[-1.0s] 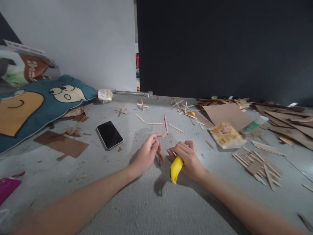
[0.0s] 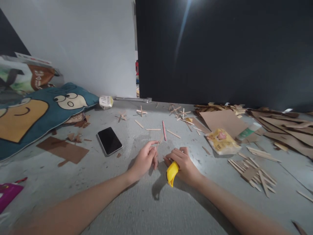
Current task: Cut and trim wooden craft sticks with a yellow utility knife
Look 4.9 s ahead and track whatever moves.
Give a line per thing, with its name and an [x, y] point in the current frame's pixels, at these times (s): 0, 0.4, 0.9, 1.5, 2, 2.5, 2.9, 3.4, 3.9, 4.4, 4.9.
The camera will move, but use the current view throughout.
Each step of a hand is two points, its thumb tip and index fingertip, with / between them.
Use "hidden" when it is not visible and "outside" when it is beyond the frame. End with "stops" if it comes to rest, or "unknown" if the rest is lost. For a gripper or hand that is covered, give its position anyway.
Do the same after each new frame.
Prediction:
yellow utility knife: [172, 173] [175, 174] [182, 166] [179, 172] [177, 173] [192, 170] [184, 171] [186, 171] [185, 175] [181, 175] [185, 173]
notched wooden craft stick: [159, 142] [162, 141] [166, 153] [163, 153] [160, 149] [158, 139] [161, 142] stops
left hand: [158, 145]/[160, 143] [160, 146]/[160, 152] [165, 151]/[164, 158] [168, 153]/[166, 158] [166, 152]/[164, 155] [159, 147]/[161, 155] [161, 149]/[161, 158] [162, 151]/[161, 160] stops
right hand: [166, 157]/[167, 162] [168, 156]/[166, 157] [169, 153]/[170, 152] [168, 158]/[168, 164] [166, 159]/[168, 164] [181, 160]/[173, 153] [173, 160]/[169, 153] [173, 159]/[170, 153] [170, 162]/[168, 156] [168, 162]/[166, 158] [169, 159]/[169, 156]

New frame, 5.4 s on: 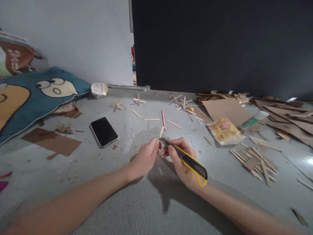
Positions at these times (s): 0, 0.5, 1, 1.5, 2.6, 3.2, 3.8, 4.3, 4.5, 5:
yellow utility knife: [186, 160] [189, 161] [183, 168] [182, 168] [175, 170] [175, 174] [174, 173] [181, 173] [184, 166] [183, 147]
left hand: [160, 141]/[157, 152] [161, 146]/[158, 153] [160, 141]/[160, 152] [160, 143]/[159, 153] [160, 140]/[158, 151] [160, 143]/[158, 151] [158, 142]/[157, 151] [158, 137]/[159, 146] [159, 137]/[159, 141] [162, 140]/[160, 143]
right hand: [169, 146]/[168, 145] [171, 147]/[171, 148] [166, 152]/[168, 148] [166, 153]/[167, 150] [166, 156]/[160, 148] [166, 158]/[156, 148] [166, 158]/[155, 148] [173, 158]/[169, 150] [173, 150]/[172, 141] [185, 140]/[173, 132]

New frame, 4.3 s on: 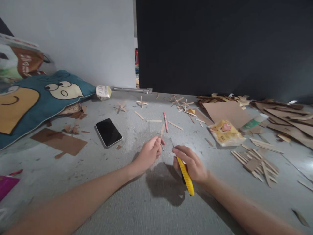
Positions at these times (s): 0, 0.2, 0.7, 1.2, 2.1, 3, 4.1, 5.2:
yellow utility knife: [184, 172] [187, 165] [186, 148] [178, 148] [204, 138] [202, 142] [195, 150] [190, 153]
notched wooden craft stick: [162, 133] [162, 132] [166, 135] [170, 142] [170, 155] [169, 153] [152, 120] [156, 122]
plain wooden craft stick: [155, 121] [155, 121] [155, 121] [155, 121] [155, 121] [155, 121] [155, 121] [155, 128]
left hand: [162, 137]/[163, 146] [162, 137]/[162, 142] [165, 141]/[163, 144] [162, 139]/[161, 149] [164, 146]/[164, 153] [166, 165]/[175, 157] [153, 127]/[156, 127] [153, 137]/[157, 130]
right hand: [176, 157]/[173, 150] [176, 151]/[175, 141] [187, 141]/[175, 133] [183, 142]/[176, 134] [187, 135]/[184, 136] [183, 136]/[183, 137] [185, 142]/[178, 135] [181, 143]/[173, 136]

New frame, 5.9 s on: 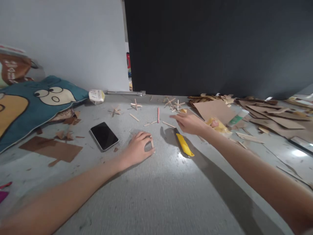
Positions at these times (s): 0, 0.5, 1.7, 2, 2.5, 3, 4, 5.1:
pink pencil: [158, 116] [162, 118] [183, 136] [178, 145] [177, 144] stops
plain wooden craft stick: [152, 144] [155, 148] stops
left hand: [154, 148]/[154, 143] [159, 156]/[158, 145] [159, 160]/[160, 146] [158, 160]/[160, 146] [160, 161]/[160, 144] [161, 161]/[159, 144] [161, 161]/[160, 144] [159, 161]/[158, 141]
right hand: [179, 122]/[169, 119] [162, 116]/[160, 115] [170, 137]/[167, 141] [162, 149]/[161, 152] [163, 151]/[161, 152] [160, 150]/[163, 153] stops

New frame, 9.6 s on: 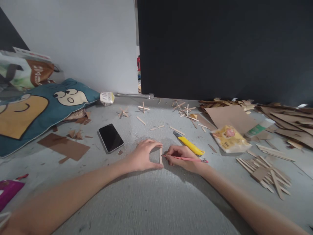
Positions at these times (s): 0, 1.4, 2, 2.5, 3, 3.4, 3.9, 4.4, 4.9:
plain wooden craft stick: [161, 155] [161, 155] [161, 156] [161, 156] [161, 156] [161, 156] [160, 155] [155, 142] [149, 134]
left hand: [163, 168]/[164, 148] [164, 169]/[163, 148] [163, 169]/[164, 148] [163, 169]/[164, 148] [164, 169]/[165, 148] [164, 169]/[164, 148] [164, 169]/[164, 148] [158, 152]/[157, 133] [155, 144]/[147, 124]
right hand: [166, 159]/[170, 160] [165, 159]/[171, 161] [166, 159]/[171, 161] [166, 159]/[171, 161] [166, 159]/[172, 161] [167, 161]/[172, 162] [170, 151]/[174, 156] [171, 148]/[173, 151] [170, 150]/[172, 152]

